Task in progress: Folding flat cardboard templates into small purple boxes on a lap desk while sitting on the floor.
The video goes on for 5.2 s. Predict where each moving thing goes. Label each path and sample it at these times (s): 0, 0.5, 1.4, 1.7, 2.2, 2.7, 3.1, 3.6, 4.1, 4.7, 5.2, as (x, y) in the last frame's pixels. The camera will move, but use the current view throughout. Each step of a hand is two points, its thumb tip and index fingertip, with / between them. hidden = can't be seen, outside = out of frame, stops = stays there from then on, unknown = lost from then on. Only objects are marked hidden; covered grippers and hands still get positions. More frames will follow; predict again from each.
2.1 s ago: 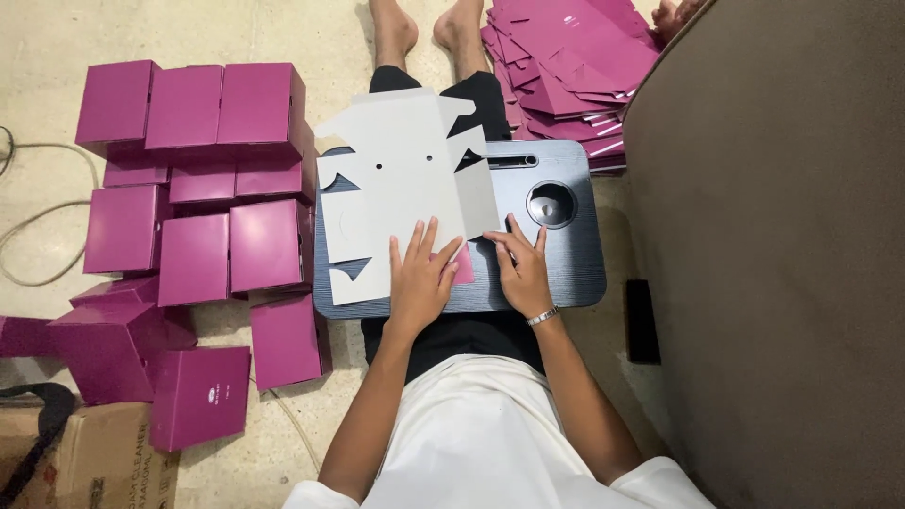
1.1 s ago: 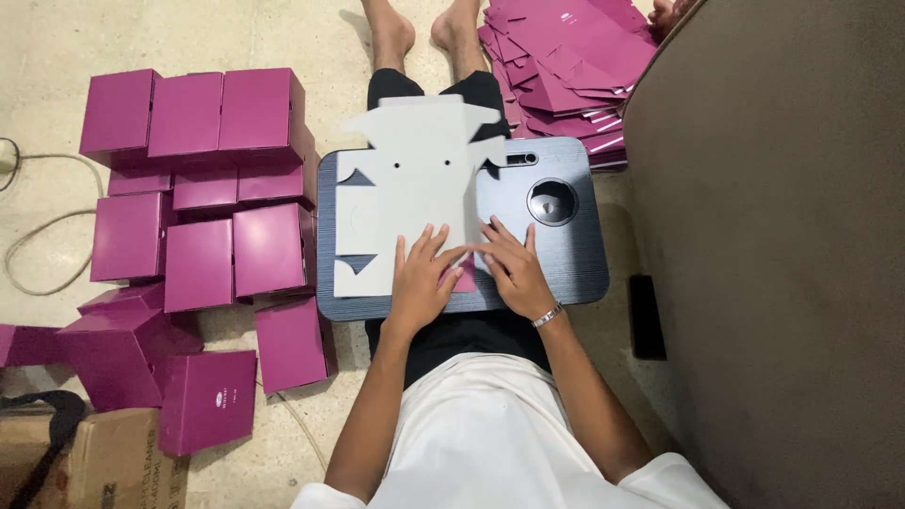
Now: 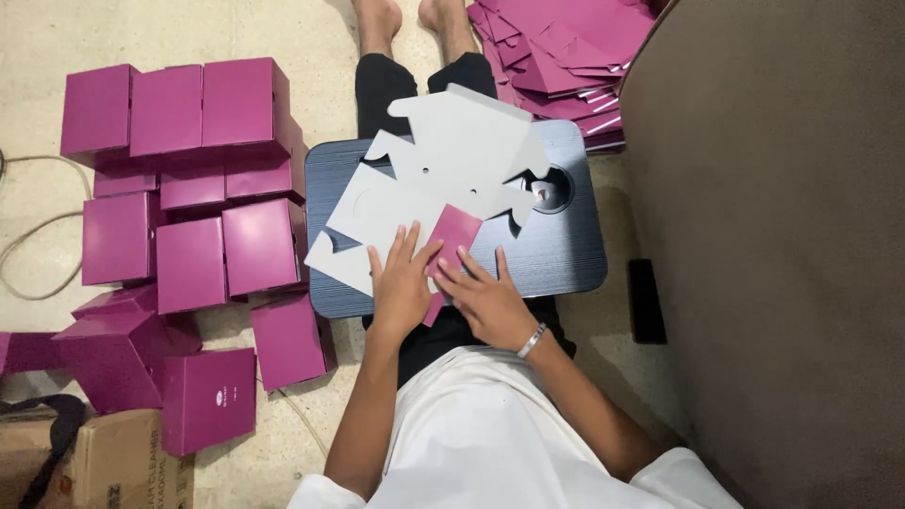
purple and white cardboard box template: (428, 201) (426, 201) (417, 205) (418, 222) (402, 252) (402, 248) (401, 250) stops
left hand: (427, 271)/(441, 243) (438, 254)/(438, 225) (430, 253)/(420, 223) (417, 282)/(416, 244) (444, 291)/(445, 253) (446, 266)/(450, 236) (447, 263)/(448, 237) (452, 279)/(442, 251) (450, 279)/(456, 247) stops
right hand: (456, 303)/(435, 279) (459, 249)/(463, 215) (456, 297)/(455, 256) (477, 289)/(490, 240) (456, 295)/(449, 260) (455, 298)/(453, 258) (452, 304)/(453, 258) (488, 299)/(495, 248) (487, 267)/(500, 223) (485, 259)/(499, 218) (488, 251)/(504, 211)

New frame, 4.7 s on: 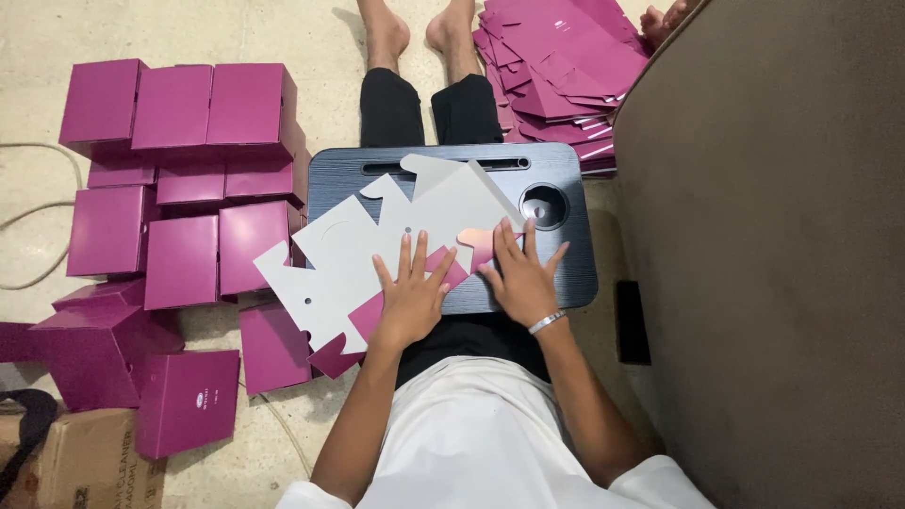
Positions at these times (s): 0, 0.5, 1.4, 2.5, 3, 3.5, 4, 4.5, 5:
purple and white cardboard box template: (393, 257) (393, 256) (391, 257) (392, 218) (388, 219) (390, 220) (389, 219) (389, 220) (407, 217)
left hand: (447, 283)/(453, 251) (447, 283)/(453, 250) (447, 276)/(436, 241) (450, 270)/(423, 236) (448, 267)/(422, 233) (450, 268)/(423, 233) (449, 267)/(423, 232) (449, 267)/(423, 233) (455, 285)/(445, 251)
right hand: (481, 267)/(496, 228) (484, 259)/(501, 222) (472, 277)/(487, 235) (450, 370)/(436, 339) (462, 348)/(460, 300) (472, 319)/(471, 271) (453, 346)/(456, 294) (467, 307)/(480, 263) (492, 288)/(499, 247)

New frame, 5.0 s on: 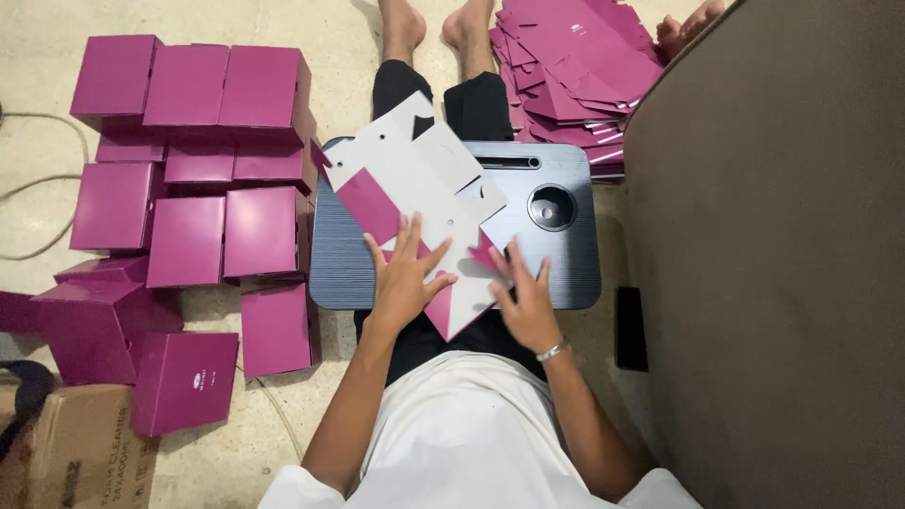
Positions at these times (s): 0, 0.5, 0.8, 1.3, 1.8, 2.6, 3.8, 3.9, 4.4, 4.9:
purple and white cardboard box template: (414, 206) (437, 199) (443, 201) (449, 205) (456, 209) (458, 216) (454, 243) (453, 241) (441, 242) (408, 262)
left hand: (457, 278)/(449, 243) (444, 272)/(452, 240) (451, 287)/(448, 243) (449, 289)/(452, 252) (448, 291)/(451, 249) (445, 299)/(454, 259) (436, 320)/(451, 276) (436, 319)/(451, 274) (437, 296)/(437, 275) (454, 309)/(447, 270)
right hand: (493, 283)/(504, 243) (443, 329)/(458, 277) (435, 356)/(452, 285) (457, 313)/(472, 254) (482, 311)/(520, 259) (469, 287)/(488, 235) (451, 319)/(465, 262) (458, 312)/(474, 256) (454, 303)/(476, 255) (422, 352)/(420, 296)

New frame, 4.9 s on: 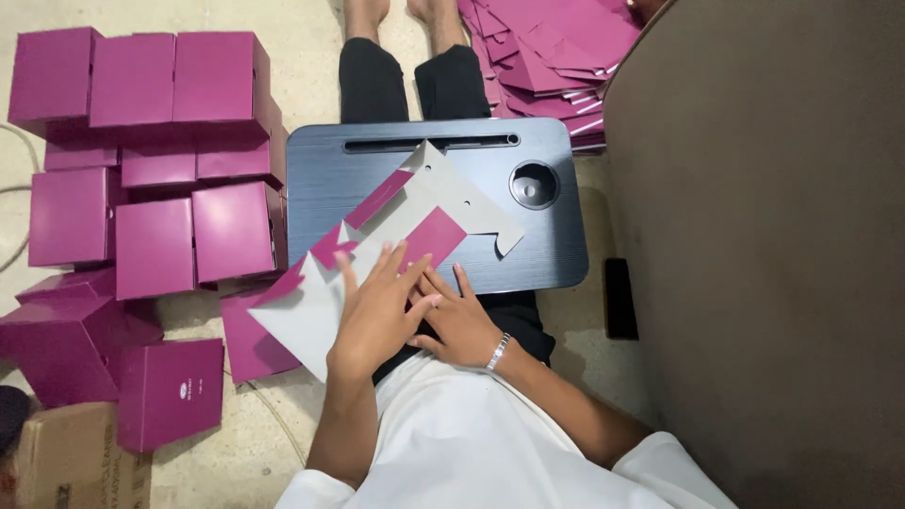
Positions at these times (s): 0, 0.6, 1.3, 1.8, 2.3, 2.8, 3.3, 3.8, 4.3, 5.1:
purple and white cardboard box template: (389, 254) (364, 247) (366, 249) (382, 246) (391, 249) (425, 202) (421, 206) (446, 191) (429, 200) (352, 206)
left hand: (439, 299)/(429, 260) (441, 263)/(445, 238) (438, 260)/(438, 233) (419, 255)/(406, 208) (457, 277)/(449, 236) (439, 259)/(440, 241) (417, 248)/(414, 230) (463, 250)/(482, 229) (413, 248)/(414, 256) (384, 250)/(383, 236)
right hand: (411, 344)/(405, 288) (462, 331)/(458, 279) (463, 247)/(488, 205) (483, 238)/(488, 236) (464, 270)/(461, 233) (493, 239)/(494, 238) (481, 246)/(478, 236) (481, 253)/(474, 240) (488, 277)/(484, 233) (410, 300)/(400, 267)

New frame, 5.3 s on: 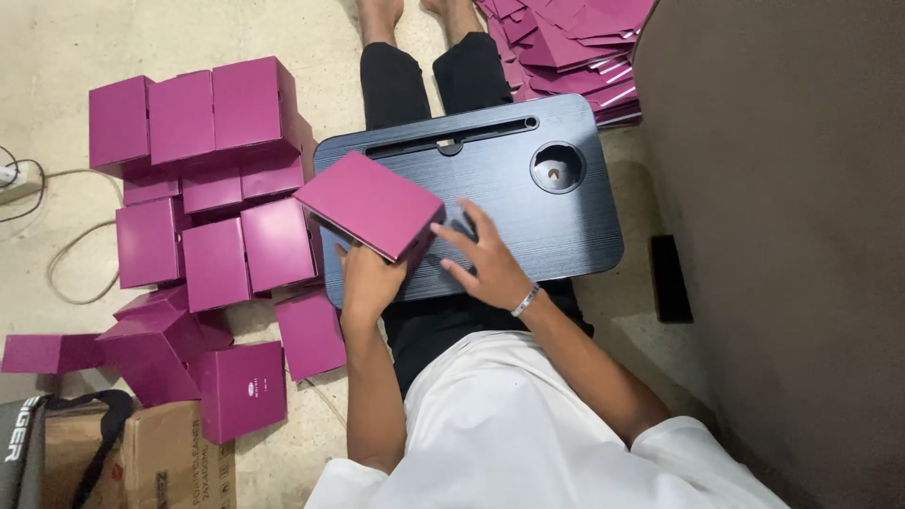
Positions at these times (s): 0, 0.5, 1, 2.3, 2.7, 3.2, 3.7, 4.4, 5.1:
purple and white cardboard box template: (372, 211) (386, 211) (437, 195) (418, 211) (434, 194) (436, 187) (432, 185) stops
left hand: (402, 252)/(404, 232) (428, 260)/(418, 254) (432, 261)/(435, 266) (464, 276)/(444, 261) (434, 249)/(417, 264) (425, 238)/(410, 254) (447, 245)/(424, 260) (423, 240)/(412, 251) (437, 245)/(417, 271)
right hand: (444, 260)/(431, 226) (447, 255)/(427, 239) (460, 235)/(462, 224) (454, 242)/(446, 231) (461, 237)/(464, 228) (459, 237)/(457, 226) (454, 245)/(458, 228) stops

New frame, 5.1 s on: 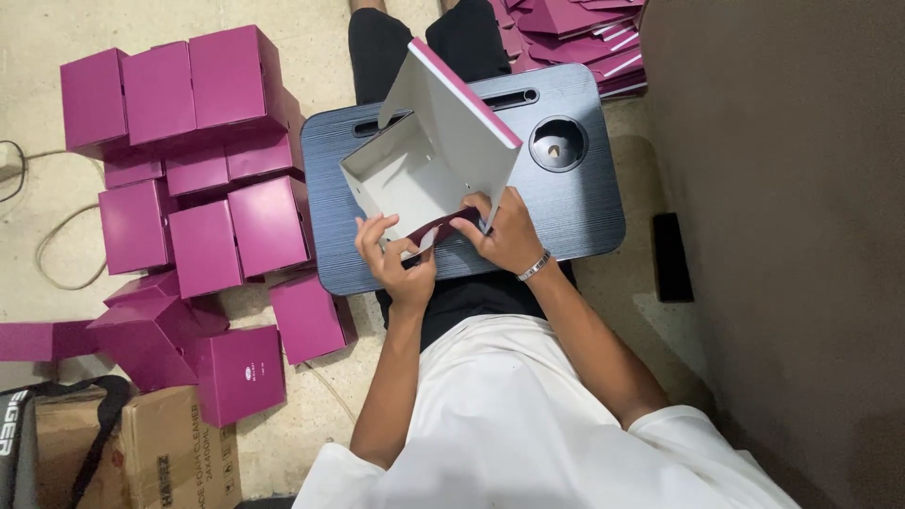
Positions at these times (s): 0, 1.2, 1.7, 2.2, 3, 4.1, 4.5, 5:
purple and white cardboard box template: (424, 165) (409, 167) (413, 173) (443, 178) (461, 250) (460, 256) stops
left hand: (437, 224)/(416, 252) (449, 225)/(439, 224) (451, 228)/(444, 214) (409, 214)/(383, 203) (369, 214)/(368, 184) (407, 248)/(394, 206) (398, 251)/(395, 207) (393, 248)/(394, 207)
right hand: (454, 223)/(464, 210) (457, 221)/(444, 212) (454, 216)/(448, 207) (497, 211)/(529, 206) (553, 217)/(560, 177) (517, 232)/(502, 185) (519, 247)/(503, 194) (525, 244)/(509, 212)

